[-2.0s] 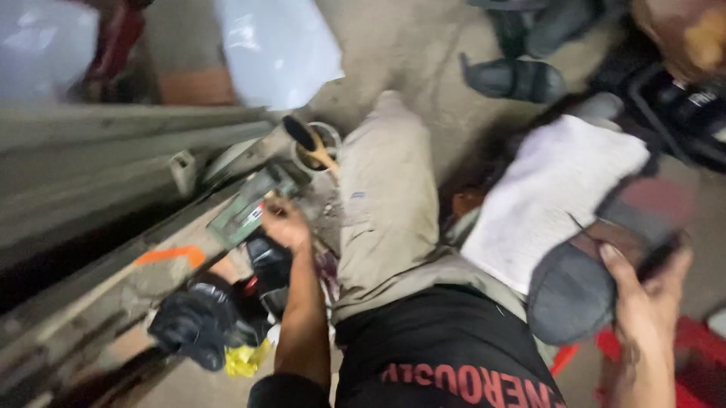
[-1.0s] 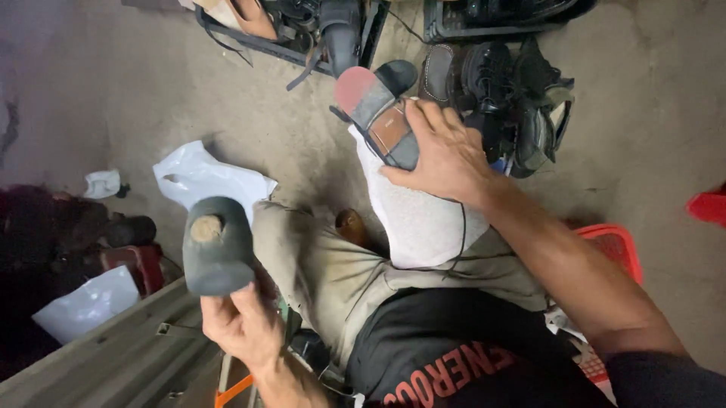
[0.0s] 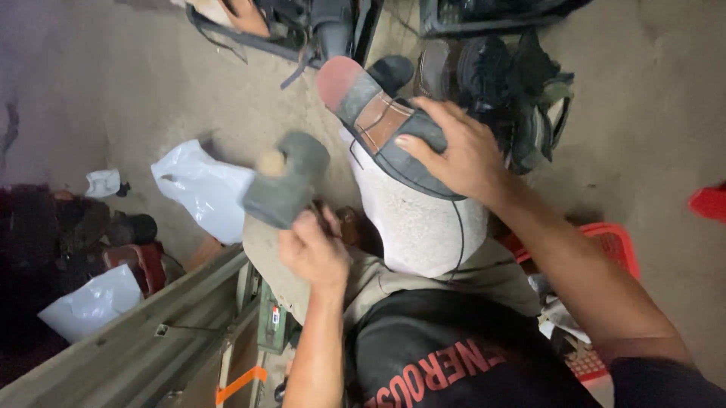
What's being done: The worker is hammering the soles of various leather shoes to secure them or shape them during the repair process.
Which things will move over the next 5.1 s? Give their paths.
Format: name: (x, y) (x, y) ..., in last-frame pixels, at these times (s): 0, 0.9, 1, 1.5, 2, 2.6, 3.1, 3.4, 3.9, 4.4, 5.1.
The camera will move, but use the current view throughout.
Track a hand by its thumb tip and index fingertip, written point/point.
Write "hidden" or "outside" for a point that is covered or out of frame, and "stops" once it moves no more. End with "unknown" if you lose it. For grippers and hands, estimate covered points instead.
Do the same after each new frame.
black leather shoe with red heel: (388, 130) (375, 112) (376, 111) (364, 98) (373, 102) (409, 137) (394, 135) (394, 139) (404, 175) (411, 174) (405, 179)
rubber mallet with wooden handle: (287, 184) (332, 178) (315, 205) (365, 228) (381, 223) (335, 213) (321, 206) (341, 221) (345, 185) (340, 186) (284, 174)
left hand: (305, 205)/(326, 234) (333, 208)/(327, 238) (328, 229)/(342, 230) (352, 256)/(353, 238) (364, 249)/(368, 266) (336, 234)/(356, 244) (343, 207)/(345, 218) (354, 212)/(355, 225) (349, 211)/(338, 207) (335, 219)/(340, 217) (296, 211)/(307, 236)
right hand: (401, 143)/(412, 99) (372, 101)/(395, 73) (368, 97)/(395, 69) (371, 84)/(390, 48) (383, 91)/(403, 66) (432, 155)/(421, 107) (397, 192)/(410, 105) (402, 188)/(409, 105) (418, 221)/(401, 145) (425, 216)/(408, 145) (425, 214)/(402, 156)

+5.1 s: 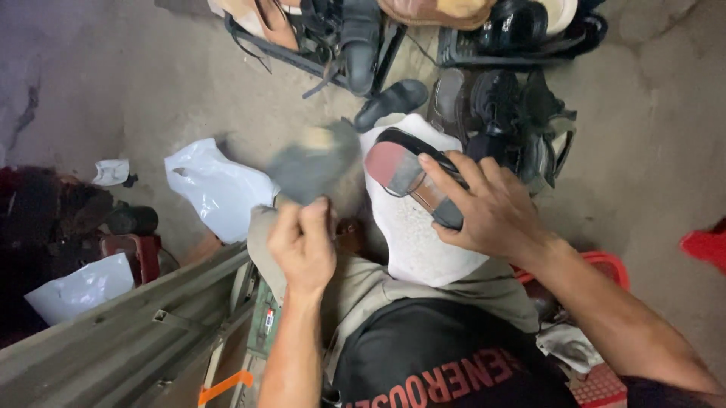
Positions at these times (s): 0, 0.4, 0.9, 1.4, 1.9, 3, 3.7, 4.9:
black leather shoe with red heel: (422, 184) (418, 186) (409, 180) (422, 182) (415, 179) (384, 134) (420, 129) (436, 172)
rubber mallet with wooden handle: (312, 165) (334, 144) (363, 163) (391, 152) (382, 141) (331, 189) (389, 169) (367, 183)
left hand: (319, 201)/(326, 227) (329, 183)/(330, 208) (358, 191)/(350, 172) (384, 186)/(387, 193) (367, 174)/(369, 187) (329, 217)/(338, 214) (383, 195)/(384, 189) (363, 207)/(367, 219)
right hand: (437, 220)/(423, 161) (429, 229)/(432, 159) (426, 228)/(421, 154) (416, 219)/(442, 145) (420, 229)/(443, 146) (398, 58)/(407, 50) (448, 173)/(458, 133) (476, 216)/(474, 174)

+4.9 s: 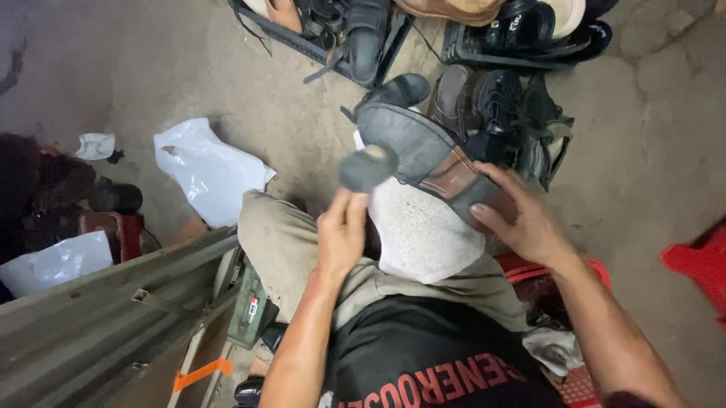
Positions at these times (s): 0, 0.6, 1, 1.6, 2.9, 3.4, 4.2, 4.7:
black leather shoe with red heel: (437, 164) (460, 184) (462, 185) (443, 174) (414, 160) (451, 182) (436, 165) (386, 134)
rubber mallet with wooden handle: (366, 171) (355, 173) (323, 175) (341, 154) (376, 159) (359, 141) (356, 155) (350, 156)
left hand: (361, 195)/(364, 208) (353, 199)/(354, 219) (335, 199)/(342, 192) (337, 177)/(348, 169) (377, 187)/(374, 179) (346, 166)/(354, 161) (344, 178)/(347, 175) (350, 184)/(356, 183)
right hand: (474, 211)/(475, 169) (513, 216)/(509, 186) (515, 212)/(509, 182) (488, 192)/(479, 160) (424, 158)/(425, 138) (503, 185)/(494, 165) (487, 174)/(480, 157) (425, 125)/(410, 116)

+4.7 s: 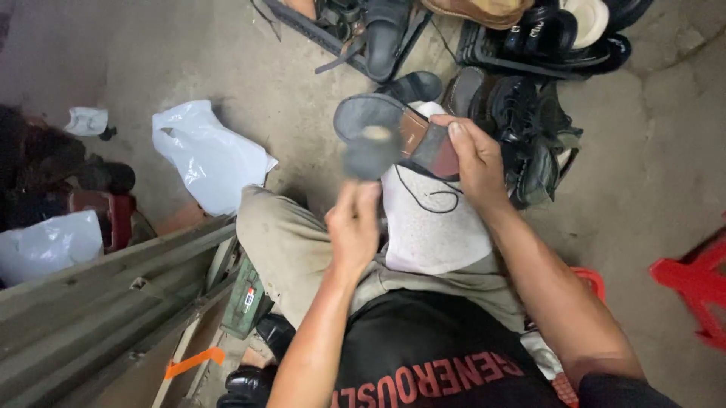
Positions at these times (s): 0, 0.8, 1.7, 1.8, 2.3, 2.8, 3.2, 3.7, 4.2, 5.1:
black leather shoe with red heel: (408, 136) (402, 137) (392, 136) (397, 138) (431, 144) (400, 235) (354, 243) (348, 236) (363, 230) (460, 178)
rubber mallet with wooden handle: (370, 156) (390, 193) (400, 191) (394, 186) (382, 171) (352, 184) (303, 198) (271, 211) (271, 223) (378, 178)
left hand: (369, 185)/(373, 184) (383, 222)/(378, 225) (384, 221)/(389, 208) (380, 216)/(385, 212) (377, 207)/(373, 218) (365, 216)/(360, 203) (328, 217)/(321, 219) (310, 235)/(305, 231) (346, 279)/(309, 227) (375, 202)/(380, 195)
right hand: (450, 131)/(434, 120) (417, 188)/(437, 133) (411, 193)/(425, 138) (415, 195)/(429, 138) (423, 185)/(445, 119) (393, 247)/(401, 170) (375, 243)/(370, 185) (349, 266)/(346, 187) (369, 266)/(371, 186) (444, 203)/(449, 135)

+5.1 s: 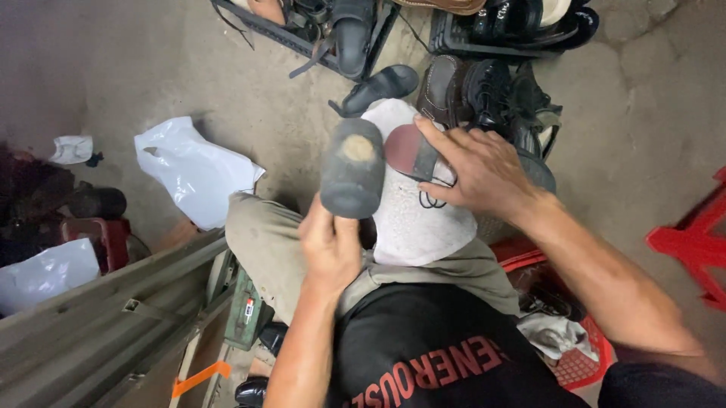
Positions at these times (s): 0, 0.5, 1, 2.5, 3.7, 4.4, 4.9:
black leather shoe with red heel: (437, 164) (430, 171) (410, 164) (412, 187) (406, 170) (397, 157) (375, 164)
rubber mallet with wooden handle: (352, 172) (364, 179) (369, 208) (323, 145) (393, 139) (342, 174) (291, 181)
left hand: (350, 196)/(356, 189) (355, 200)/(361, 206) (352, 230)/(360, 210) (318, 188)/(315, 186) (378, 173)/(367, 146) (337, 203)/(336, 194) (336, 213)/(318, 195)
right hand: (425, 192)/(421, 123) (422, 193)/(415, 126) (402, 189)/(411, 124) (409, 220)/(426, 159) (386, 196)/(421, 137) (389, 192)/(425, 132) (377, 218)/(401, 133)

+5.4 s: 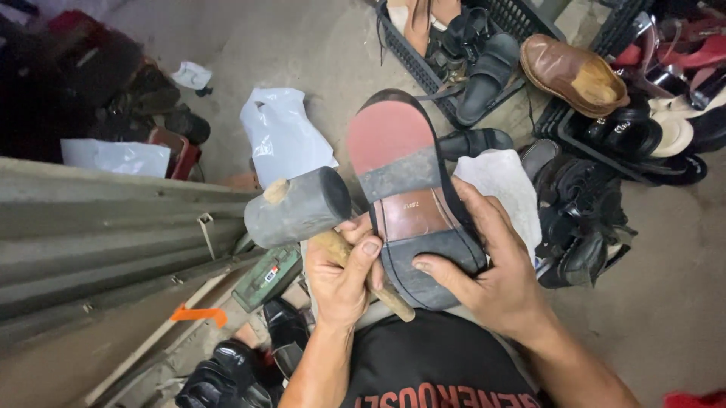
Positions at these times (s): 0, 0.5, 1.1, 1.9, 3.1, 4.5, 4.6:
black leather shoe with red heel: (411, 204) (397, 197) (398, 201) (399, 203) (459, 230) (496, 228) (494, 226)
rubber mallet with wooden handle: (303, 215) (298, 208) (315, 192) (330, 188) (322, 200) (430, 171) (455, 169)
left hand: (375, 236)/(378, 283) (363, 235)/(347, 227) (366, 222)/(351, 213) (368, 212)/(359, 195) (338, 241)/(379, 233) (431, 199)/(432, 204) (441, 191)/(439, 175)
right hand: (423, 260)/(457, 183) (408, 250)/(437, 178) (432, 224)/(438, 180) (431, 243)/(436, 190) (448, 268)/(444, 259) (520, 234)/(522, 213) (519, 235)/(522, 213)

